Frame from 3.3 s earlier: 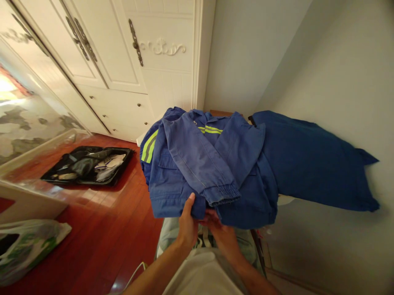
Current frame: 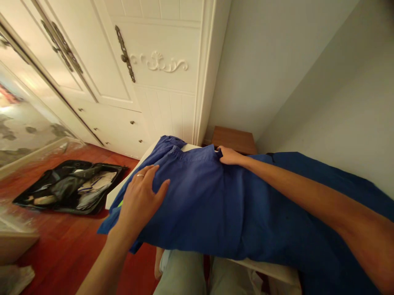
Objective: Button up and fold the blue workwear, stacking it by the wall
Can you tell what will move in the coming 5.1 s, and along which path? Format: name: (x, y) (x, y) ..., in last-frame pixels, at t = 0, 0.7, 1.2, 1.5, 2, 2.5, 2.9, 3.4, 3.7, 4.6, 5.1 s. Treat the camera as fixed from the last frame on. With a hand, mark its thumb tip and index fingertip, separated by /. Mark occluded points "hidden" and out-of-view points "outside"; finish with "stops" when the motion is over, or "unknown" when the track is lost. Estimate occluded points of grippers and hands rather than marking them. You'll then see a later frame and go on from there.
blue work jacket: (212, 201) (219, 200) (221, 203) (219, 195) (213, 190) (216, 197) (215, 197) (218, 193) (217, 197) (212, 192) (214, 187)
left hand: (169, 180)/(159, 166) (147, 205)/(140, 197) (125, 192)/(128, 196) (173, 157)/(163, 154) (166, 137)/(160, 145) (192, 161)/(192, 154) (196, 151)/(193, 150) (198, 148)/(192, 151) (191, 147)/(187, 148) (170, 154)/(156, 150) (158, 160)/(152, 159)
right hand: (222, 161)/(216, 154) (303, 227)/(294, 203) (328, 219)/(310, 203) (269, 168)/(269, 156) (253, 159)/(253, 157) (247, 165)/(246, 162) (246, 167)/(245, 163) (242, 163)/(246, 162) (257, 161)/(260, 164) (271, 175)/(281, 177) (285, 164)/(286, 165)

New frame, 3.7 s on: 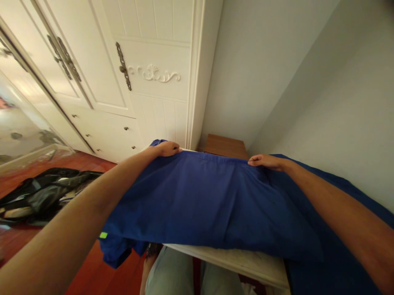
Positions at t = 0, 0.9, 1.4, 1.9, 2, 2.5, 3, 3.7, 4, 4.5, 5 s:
blue work jacket: (208, 201) (202, 194) (205, 189) (200, 196) (200, 196) (200, 195) (204, 202) (200, 201) (195, 201) (191, 202) (189, 204)
left hand: (182, 149)/(179, 151) (161, 155)/(148, 152) (149, 161)/(143, 160) (110, 185)/(101, 176) (91, 207)/(80, 198) (121, 214)/(109, 208) (110, 214)/(104, 212) (99, 222)/(102, 225) (105, 217)/(106, 220) (109, 215)/(112, 215) (97, 214)/(103, 218)
right hand: (245, 162)/(248, 166) (258, 175)/(268, 178) (270, 165)/(271, 166) (279, 191)/(284, 179) (293, 205)/(304, 198) (301, 236)/(307, 237) (332, 261)/(323, 231) (205, 168)/(203, 161) (176, 159)/(175, 154) (161, 148)/(163, 143) (163, 147)/(166, 145)

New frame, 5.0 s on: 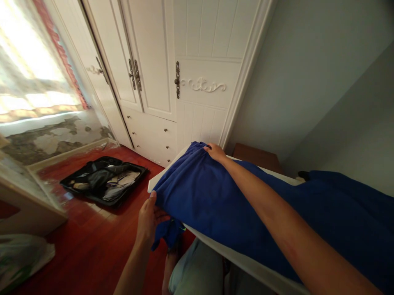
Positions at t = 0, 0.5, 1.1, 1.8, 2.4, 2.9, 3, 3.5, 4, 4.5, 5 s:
blue work jacket: (225, 206) (236, 206) (234, 207) (230, 201) (236, 204) (233, 204) (234, 205) (241, 202) (247, 201) (249, 203) (254, 206)
left hand: (158, 194)/(160, 199) (157, 190)/(158, 201) (158, 197)/(156, 195) (158, 195)/(156, 197) (169, 183)/(165, 182) (165, 184)/(166, 186) (166, 184)/(166, 184) (167, 187)/(165, 183) (197, 187)/(192, 171) (208, 192)/(201, 177) (283, 225)/(267, 194)
right hand: (204, 147)/(206, 147) (245, 164)/(243, 161) (251, 169)/(253, 167) (249, 166)/(252, 167) (225, 164)/(222, 158) (215, 163)/(215, 162) (214, 163)/(215, 161) (274, 214)/(267, 197) (311, 186)/(321, 186) (333, 183)/(333, 182) outside

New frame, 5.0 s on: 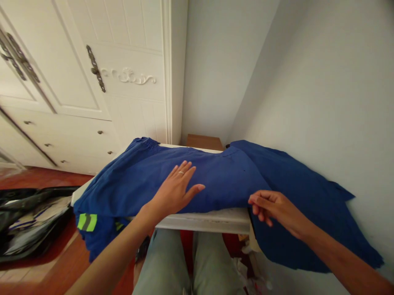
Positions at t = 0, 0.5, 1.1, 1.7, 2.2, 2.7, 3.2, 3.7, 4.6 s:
left hand: (199, 183)/(194, 167) (210, 182)/(201, 170) (182, 151)/(184, 152) (179, 159)/(176, 153) (170, 153)/(160, 152) (134, 144)/(138, 142) (126, 146)/(129, 141) (127, 147)/(129, 141) (77, 172)/(72, 168)
right hand: (249, 199)/(247, 204) (251, 187)/(246, 185) (261, 176)/(268, 157) (189, 167)/(191, 157) (211, 159)/(217, 154) (233, 142)/(226, 148) (235, 142)/(226, 145) (215, 181)/(214, 172) (239, 213)/(230, 210)

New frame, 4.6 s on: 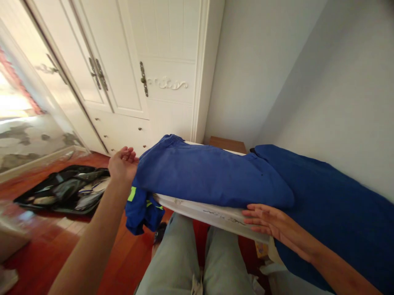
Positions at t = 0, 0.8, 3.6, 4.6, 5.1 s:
blue work jacket: (208, 176) (208, 171) (216, 159) (378, 229) (302, 217)
left hand: (127, 153)/(125, 149) (176, 187)/(184, 191) (157, 148)/(160, 143) unknown
right hand: (254, 210)/(246, 208) (219, 195)/(218, 194) (272, 140)/(269, 138) outside (379, 243)/(363, 257)

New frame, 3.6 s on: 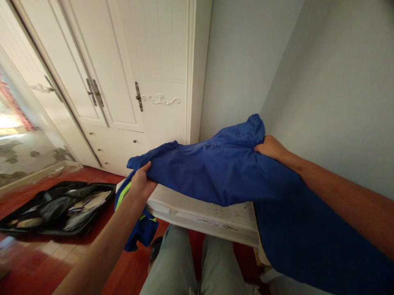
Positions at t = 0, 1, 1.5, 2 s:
blue work jacket: (209, 168) (350, 209) (293, 205) (293, 200)
right hand: (255, 150)/(252, 148) outside (348, 237)/(342, 253) (371, 239)/(376, 245)

